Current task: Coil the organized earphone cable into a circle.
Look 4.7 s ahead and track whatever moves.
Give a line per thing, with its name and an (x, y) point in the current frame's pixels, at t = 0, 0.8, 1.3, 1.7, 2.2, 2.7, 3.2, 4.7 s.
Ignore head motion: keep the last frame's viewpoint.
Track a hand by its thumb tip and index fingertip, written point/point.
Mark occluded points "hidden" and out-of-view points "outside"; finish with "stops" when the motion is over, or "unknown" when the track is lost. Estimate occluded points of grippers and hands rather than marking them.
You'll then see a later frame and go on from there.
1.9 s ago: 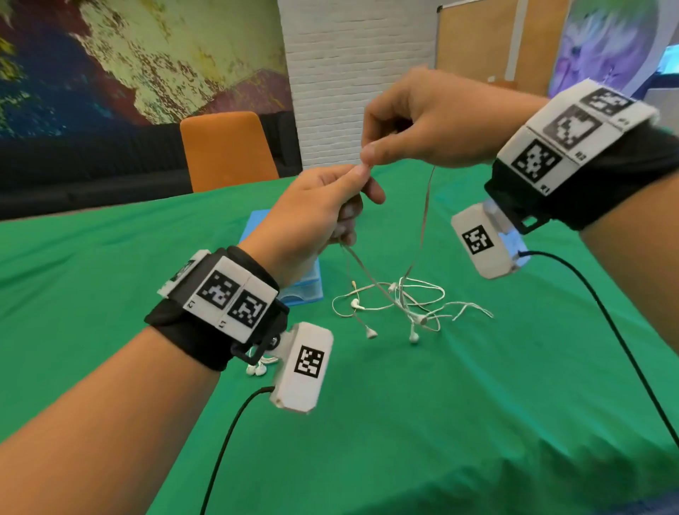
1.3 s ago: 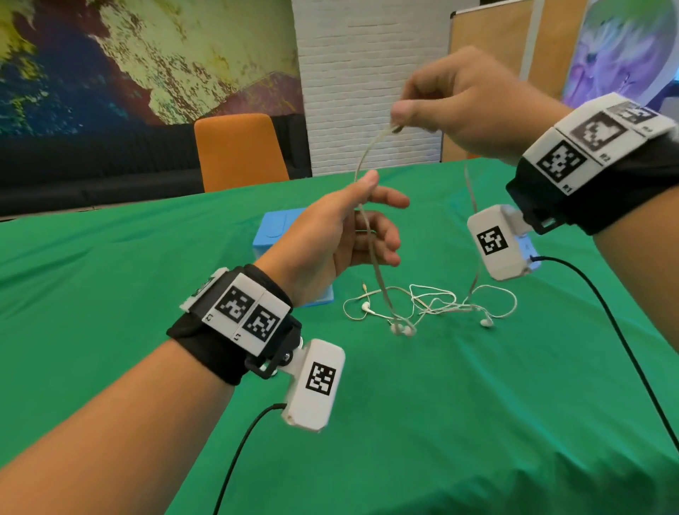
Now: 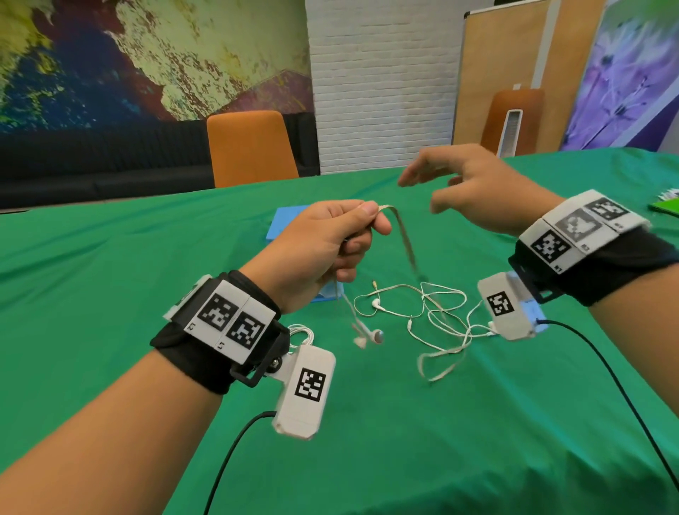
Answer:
beige flat-cable earphones: (395, 218) (379, 223) (343, 239) (375, 239) (366, 231) (314, 223) (356, 202) (283, 162)
left hand: (375, 208)/(386, 235) (346, 215)/(372, 218) (326, 242)/(329, 184) (350, 271)/(384, 230) (369, 221)/(391, 222) (316, 209)/(307, 174) (345, 211)/(374, 206) (256, 149)/(285, 140)
right hand: (434, 206)/(405, 187) (387, 251)/(392, 273) (372, 269)/(374, 279) (389, 197)/(393, 198) (376, 202)/(392, 221) (350, 266)/(357, 291) (376, 161)/(398, 177) (496, 29)/(471, 51)

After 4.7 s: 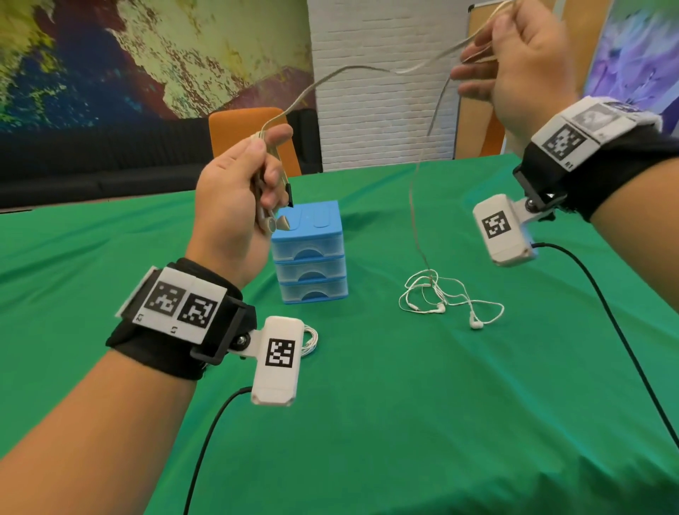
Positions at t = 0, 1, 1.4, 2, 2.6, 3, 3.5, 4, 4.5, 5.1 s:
beige flat-cable earphones: (286, 159) (318, 235) (315, 239) (345, 215) (316, 212) (336, 227) (311, 196) (343, 216) (307, 209) (323, 255)
left hand: (259, 146)/(289, 137) (315, 187)/(335, 219) (318, 186)/(346, 188) (343, 218)/(371, 208) (316, 184)/(336, 171) (341, 209)/(362, 206) (312, 167)/(328, 150) (348, 207)/(370, 230) (311, 190)/(314, 167) (326, 206)/(328, 234)
right hand: (507, 19)/(481, 42) (353, 210)/(345, 223) (352, 218)/(350, 240) (361, 200)/(384, 216) (349, 255)/(367, 276) (362, 196)/(381, 214) (349, 256)/(367, 279) (362, 190)/(384, 211) (337, 257)/(336, 268) (330, 234)/(328, 240)

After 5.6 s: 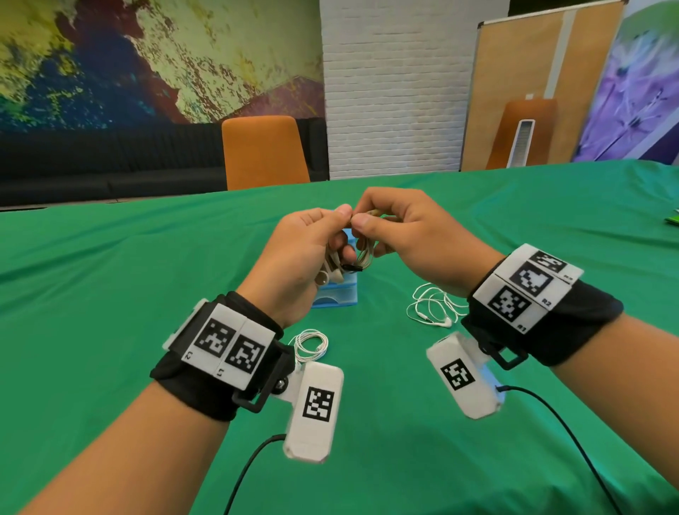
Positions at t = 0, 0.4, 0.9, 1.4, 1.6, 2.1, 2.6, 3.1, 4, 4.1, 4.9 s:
beige flat-cable earphones: (350, 255) (355, 240) (354, 252) (355, 258) (354, 253) (360, 258) (360, 271) (373, 347) (383, 373) (384, 372) (376, 341)
left hand: (349, 208)/(353, 225) (346, 220)/(349, 212) (345, 226)/(351, 226) (349, 228)/(353, 229) (349, 224)/(350, 228) (355, 237)/(354, 222) (353, 267)/(367, 239) (373, 347)/(367, 335) (387, 393)/(390, 335) (387, 396)/(392, 337) (367, 345)/(370, 338)
right hand: (353, 220)/(357, 232) (361, 216)/(361, 227) (362, 220)/(358, 216) (358, 241)/(351, 238) (371, 241)/(354, 225) (367, 250)/(358, 220) (377, 272)/(362, 237) (389, 342)/(374, 317) (396, 368)/(384, 345) (396, 368)/(385, 344) (398, 348)/(382, 327)

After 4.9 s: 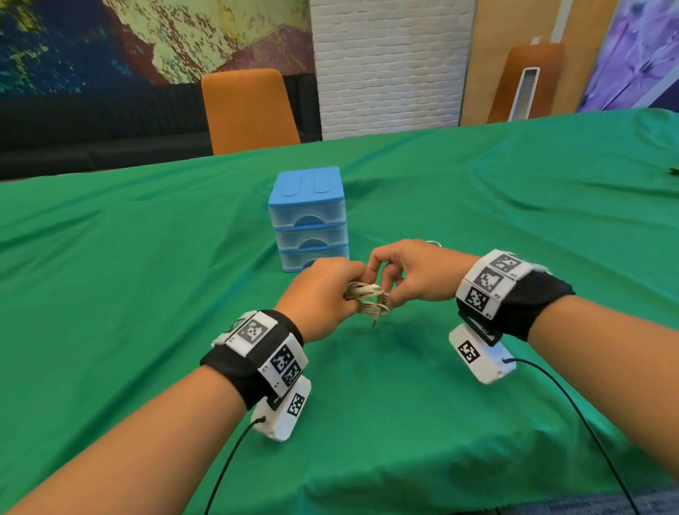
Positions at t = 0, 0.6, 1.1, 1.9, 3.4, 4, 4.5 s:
beige flat-cable earphones: (367, 299) (382, 336) stops
white earphones: (434, 244) (434, 244) (434, 244) (433, 259) (467, 197) (438, 238) (405, 131)
left hand: (357, 304)/(360, 297) (369, 352)/(378, 329) (356, 313)/(365, 322) (378, 299)/(381, 298) (327, 146)/(352, 180) (387, 212)/(392, 192) (327, 150)/(340, 166)
right hand: (389, 305)/(373, 286) (402, 324)/(385, 333) (391, 312)/(387, 313) (436, 294)/(437, 276) (480, 185)/(475, 207) (408, 182)/(419, 190) (425, 135)/(437, 155)

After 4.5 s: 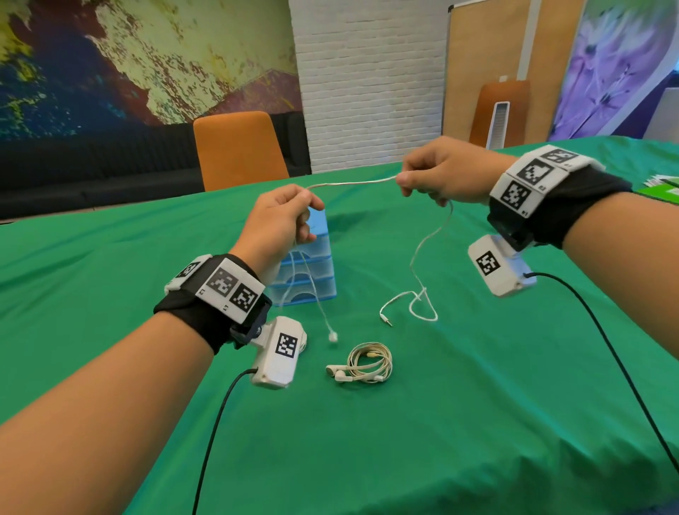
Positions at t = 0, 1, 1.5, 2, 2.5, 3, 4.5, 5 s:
white earphones: (371, 183) (357, 157) (333, 189) (332, 160) (340, 194) (303, 242) (305, 218) (295, 218)
left hand: (308, 194)/(320, 209) (207, 129)/(229, 123) (267, 114)/(296, 118) (310, 161)/(321, 179) (302, 190)/(297, 224) (303, 197)/(316, 179) (305, 200)/(319, 175) (294, 184)/(306, 172)
right hand: (396, 178)/(408, 195) (484, 177)/(482, 193) (457, 214)/(441, 205) (328, 180)/(343, 180) (378, 192)/(388, 205) (347, 303)/(357, 316) (329, 203)/(342, 218) (336, 223)/(351, 242)

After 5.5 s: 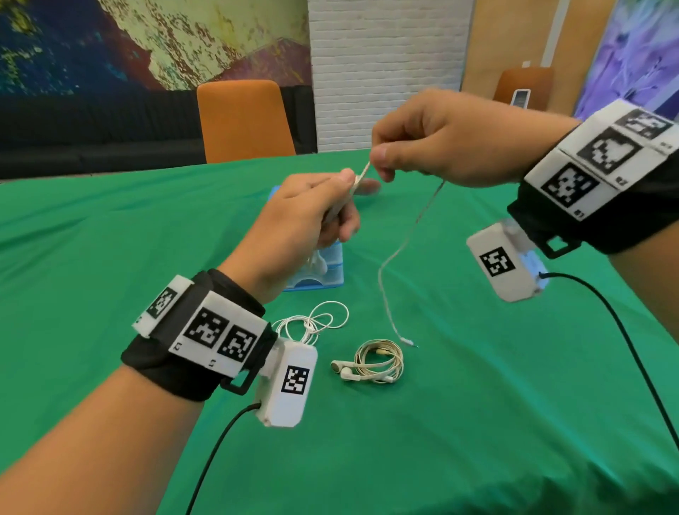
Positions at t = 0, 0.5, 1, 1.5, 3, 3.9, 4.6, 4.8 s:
white earphones: (352, 191) (322, 179) (330, 190) (325, 228) (343, 215) (352, 186) (371, 217) (374, 222)
left hand: (346, 172)/(378, 200) (316, 134)/(320, 118) (321, 155)/(359, 170) (332, 199)/(341, 228) (335, 210)/(330, 196) (332, 169)/(334, 143) (365, 196)/(375, 182) (378, 201)/(387, 189)
right hand: (370, 153)/(391, 177) (361, 227)/(384, 248) (380, 179)/(390, 202) (337, 224)/(336, 222) (359, 204)/(352, 199) (381, 172)/(363, 150) (370, 236)/(358, 206) (374, 224)/(369, 206)

